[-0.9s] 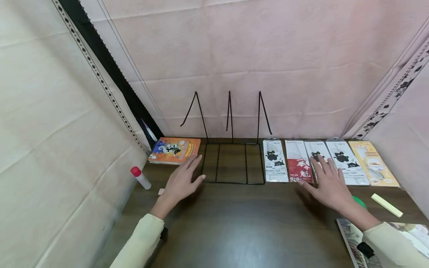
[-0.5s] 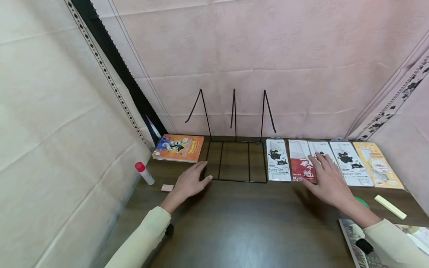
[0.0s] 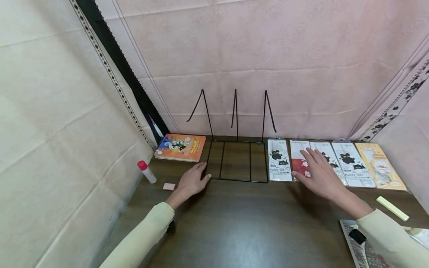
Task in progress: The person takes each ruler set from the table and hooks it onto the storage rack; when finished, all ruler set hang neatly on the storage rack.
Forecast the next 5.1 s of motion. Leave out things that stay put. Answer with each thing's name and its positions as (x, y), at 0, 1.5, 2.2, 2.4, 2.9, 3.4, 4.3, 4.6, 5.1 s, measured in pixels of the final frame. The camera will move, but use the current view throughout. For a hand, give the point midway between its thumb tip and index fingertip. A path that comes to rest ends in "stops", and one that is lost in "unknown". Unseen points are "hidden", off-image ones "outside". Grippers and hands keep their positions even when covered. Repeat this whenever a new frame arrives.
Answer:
white ruler set with black cat print: (280, 159) (280, 159) (278, 159) (278, 159) (278, 159) (279, 161) (271, 161) (264, 158) (254, 154)
right hand: (295, 162) (282, 163) (282, 160) (282, 160) (284, 159) (285, 158) (277, 159) (273, 157) (264, 152)

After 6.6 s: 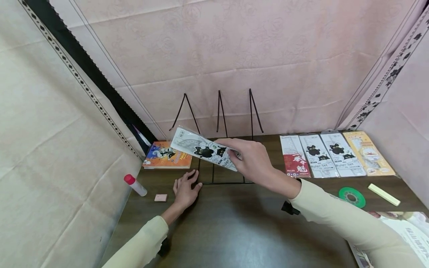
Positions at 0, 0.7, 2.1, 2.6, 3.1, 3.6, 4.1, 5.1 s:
white ruler set with black cat print: (206, 150) (205, 148) (204, 140) (204, 135) (200, 132) (196, 128) (196, 127) (191, 123)
right hand: (221, 145) (219, 144) (217, 140) (216, 136) (212, 135) (206, 132) (207, 134) (223, 137)

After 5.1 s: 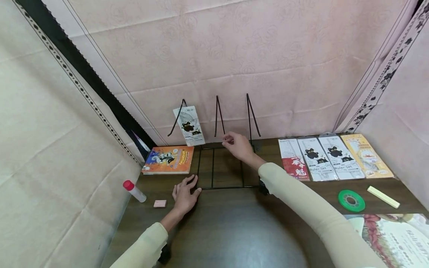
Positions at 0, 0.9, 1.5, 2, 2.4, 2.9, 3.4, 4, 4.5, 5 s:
red and white ruler set: (293, 159) (293, 159) (293, 159) (293, 159) (290, 161) (290, 160) (288, 160) (286, 160) (281, 159) (270, 162)
right hand: (222, 141) (269, 136) (290, 142) (293, 148) (293, 150) (294, 150) (294, 154) (290, 150) (287, 147) (277, 147)

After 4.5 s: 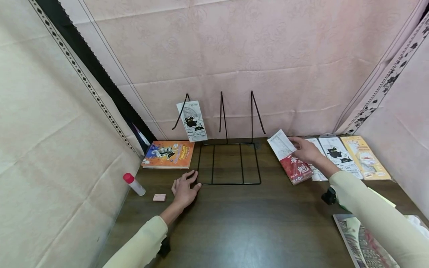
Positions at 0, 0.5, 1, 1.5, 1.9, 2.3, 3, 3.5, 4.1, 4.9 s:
red and white ruler set: (290, 157) (282, 159) (270, 157) (260, 157) (255, 158) (250, 158) (246, 155) (243, 151) (238, 145) (234, 140)
right hand: (288, 146) (279, 146) (269, 144) (262, 146) (258, 149) (258, 152) (254, 151) (249, 147) (245, 140) (238, 135)

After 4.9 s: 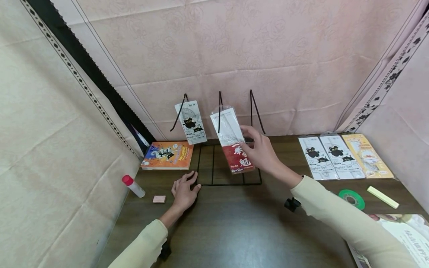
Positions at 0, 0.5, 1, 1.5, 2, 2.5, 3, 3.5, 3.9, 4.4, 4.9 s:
red and white ruler set: (233, 141) (227, 135) (225, 130) (225, 124) (225, 122) (223, 120) stops
right hand: (237, 135) (232, 134) (230, 130) (229, 125) (230, 125) (233, 126) (252, 125) (279, 122) (297, 126) (311, 139) (313, 148)

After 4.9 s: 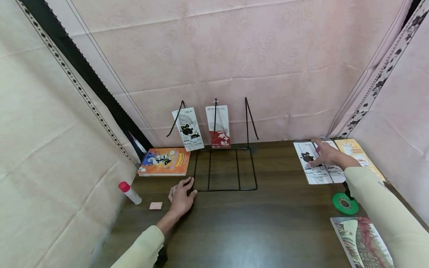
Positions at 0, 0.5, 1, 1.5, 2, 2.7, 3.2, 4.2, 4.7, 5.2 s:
white ruler set with black cat print: (312, 163) (312, 162) (311, 162) (312, 162) (311, 163) (308, 164) (296, 166) (280, 162) (279, 164) (279, 158)
right hand: (307, 152) (309, 153) (309, 153) (310, 154) (313, 153) (310, 153) (297, 153) (284, 154) (286, 156) (287, 150)

